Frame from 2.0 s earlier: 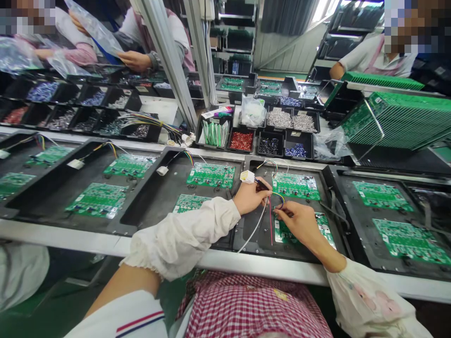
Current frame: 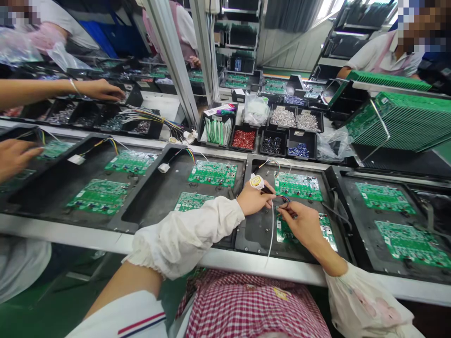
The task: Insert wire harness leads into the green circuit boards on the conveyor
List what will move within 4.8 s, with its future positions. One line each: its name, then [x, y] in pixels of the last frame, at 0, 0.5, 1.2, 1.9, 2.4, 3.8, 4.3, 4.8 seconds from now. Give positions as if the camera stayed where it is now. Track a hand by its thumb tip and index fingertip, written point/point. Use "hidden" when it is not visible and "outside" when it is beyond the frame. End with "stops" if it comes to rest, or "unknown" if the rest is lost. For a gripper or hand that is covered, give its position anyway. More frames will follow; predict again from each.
multicolored wire harness with white connector: [272, 195] [274, 198] [273, 200] [271, 199] hidden [252, 205] stops
left hand: [275, 197]/[275, 193] [276, 197]/[274, 195] [263, 207]/[259, 211] [262, 209]/[258, 212] [281, 222]/[286, 208] unknown
right hand: [281, 210]/[280, 210] [279, 217]/[279, 218] [295, 207]/[296, 208] [294, 206]/[296, 208] [290, 207]/[287, 208] [349, 197]/[346, 193] [263, 115]/[260, 117] [255, 120]/[252, 124]

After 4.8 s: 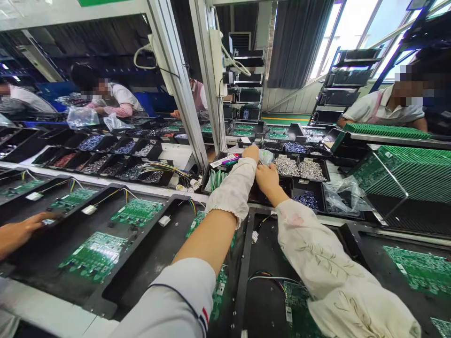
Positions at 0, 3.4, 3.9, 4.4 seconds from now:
clear bag of blue components: hidden [195, 239] [190, 228] [173, 255]
black tray with two circuit boards: [419, 293] hidden hidden [437, 319]
left hand: [254, 152]/[255, 152] [198, 250]/[195, 239] [206, 250]/[213, 243] [155, 233]/[165, 229]

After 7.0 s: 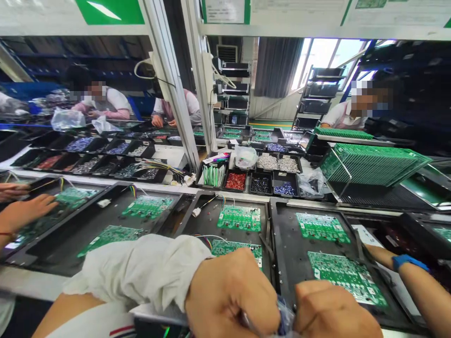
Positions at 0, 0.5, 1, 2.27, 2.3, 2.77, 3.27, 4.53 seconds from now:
clear bag of blue components: [283, 317] [275, 197] [274, 184] [277, 178] [277, 178] [275, 176] [270, 176] [285, 152]
black tray with two circuit boards: [229, 235] [229, 235] [229, 235] [229, 235] [229, 235] [229, 235] [229, 235] [225, 243]
left hand: outside/[235, 325] [312, 173]/[299, 171] [288, 175]/[277, 171] [286, 165]/[277, 161] stops

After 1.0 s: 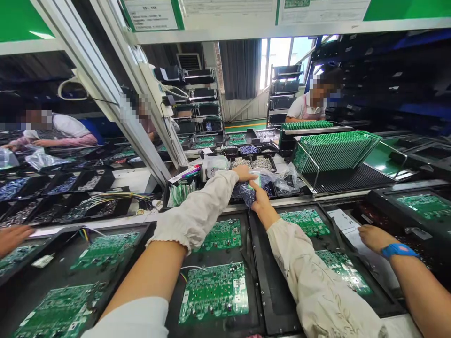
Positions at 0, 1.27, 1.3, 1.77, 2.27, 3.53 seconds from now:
clear bag of blue components: [252, 188] [254, 180] [254, 180] [251, 180] [246, 180] [256, 154]
left hand: [260, 177]/[251, 175] [258, 167]/[249, 164] stops
right hand: [248, 180]/[249, 181] [252, 171]/[252, 173] [252, 171]/[253, 173] [249, 170]/[250, 171] [241, 176]/[244, 175] [281, 197]/[279, 182]

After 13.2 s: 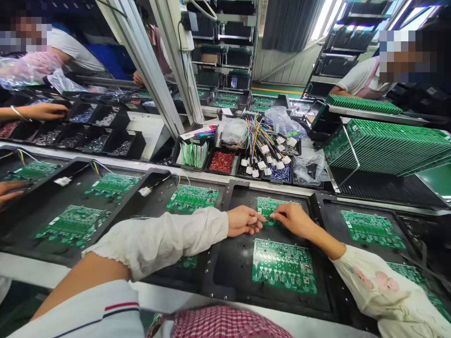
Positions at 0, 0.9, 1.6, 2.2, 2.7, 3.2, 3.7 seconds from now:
handful of small components: [256, 220] [262, 225] [267, 232] [275, 235] [269, 239] [269, 253] [255, 274]
left hand: [260, 219]/[265, 220] [265, 225]/[263, 228] [275, 231]/[271, 231] [274, 233]/[279, 238] [277, 236]/[273, 241] [273, 255]/[272, 264] [267, 267]/[257, 275]
right hand: [271, 213]/[274, 219] [265, 218]/[268, 221] [282, 221]/[282, 223] [284, 225]/[285, 228] [293, 222]/[298, 227] [279, 251]/[280, 249] [273, 276]/[270, 277]

